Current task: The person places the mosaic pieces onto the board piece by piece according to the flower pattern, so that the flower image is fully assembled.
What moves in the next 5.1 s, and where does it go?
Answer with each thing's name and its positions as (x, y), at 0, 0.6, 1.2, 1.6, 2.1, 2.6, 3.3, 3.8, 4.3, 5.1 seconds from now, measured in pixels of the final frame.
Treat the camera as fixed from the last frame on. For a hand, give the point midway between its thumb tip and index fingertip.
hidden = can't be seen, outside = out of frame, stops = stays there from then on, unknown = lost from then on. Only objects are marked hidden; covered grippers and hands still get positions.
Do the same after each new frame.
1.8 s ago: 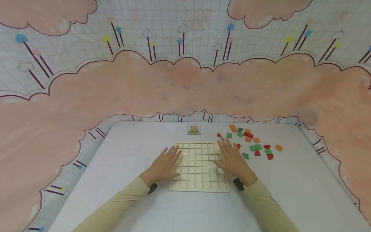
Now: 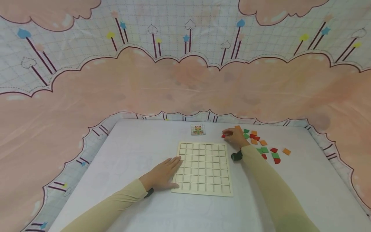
small red triangle tile: (223, 136) (223, 137) (224, 138) (224, 137) (223, 138) (224, 138) (223, 139) (215, 143) (206, 147) (202, 151)
right hand: (219, 136) (219, 137) (219, 137) (219, 138) (219, 138) (220, 139) (219, 140) (211, 143) (202, 147) (198, 150)

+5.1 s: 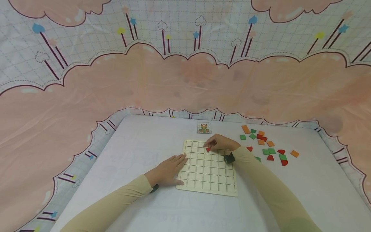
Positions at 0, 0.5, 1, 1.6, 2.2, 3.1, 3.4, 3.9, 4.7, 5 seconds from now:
right hand: (203, 149) (203, 149) (203, 149) (210, 144) (239, 138) (247, 146) (245, 148) (242, 151) stops

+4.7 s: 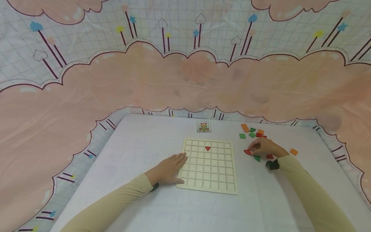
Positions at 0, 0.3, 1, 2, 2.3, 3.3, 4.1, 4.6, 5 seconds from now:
red quarter-circle tile: (248, 152) (245, 150) (243, 150) (243, 150) (243, 150) (220, 149) (215, 149) stops
right hand: (245, 152) (242, 151) (240, 151) (239, 151) (239, 151) (217, 149) (212, 150) (212, 150) (225, 143)

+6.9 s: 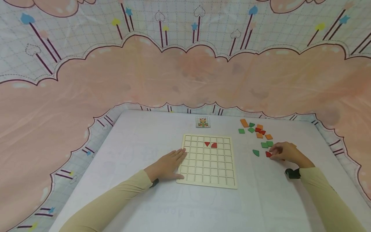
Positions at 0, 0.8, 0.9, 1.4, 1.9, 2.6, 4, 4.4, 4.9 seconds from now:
red quarter-circle tile: (268, 155) (265, 155) (264, 155) (264, 155) (261, 150) (234, 142) (202, 143) stops
right hand: (265, 156) (260, 155) (260, 156) (259, 156) (257, 151) (230, 143) (199, 144) stops

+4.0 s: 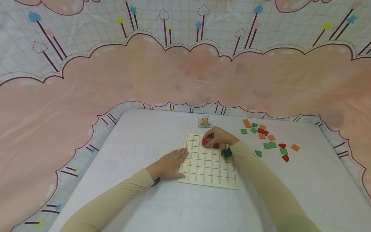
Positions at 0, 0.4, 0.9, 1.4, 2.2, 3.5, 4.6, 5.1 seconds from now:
right hand: (201, 143) (200, 144) (198, 144) (199, 144) (205, 141) (281, 136) (291, 148) (290, 149)

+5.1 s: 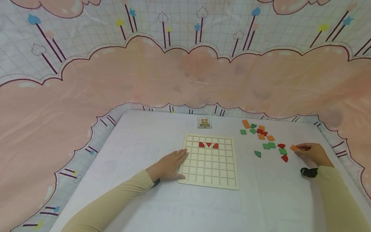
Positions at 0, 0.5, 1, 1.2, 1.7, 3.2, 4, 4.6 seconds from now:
orange square tile: (294, 148) (294, 148) (294, 148) (294, 148) (292, 147) (220, 147) (216, 151) (216, 151)
right hand: (290, 150) (287, 149) (287, 150) (287, 150) (285, 148) (216, 149) (212, 152) (213, 152)

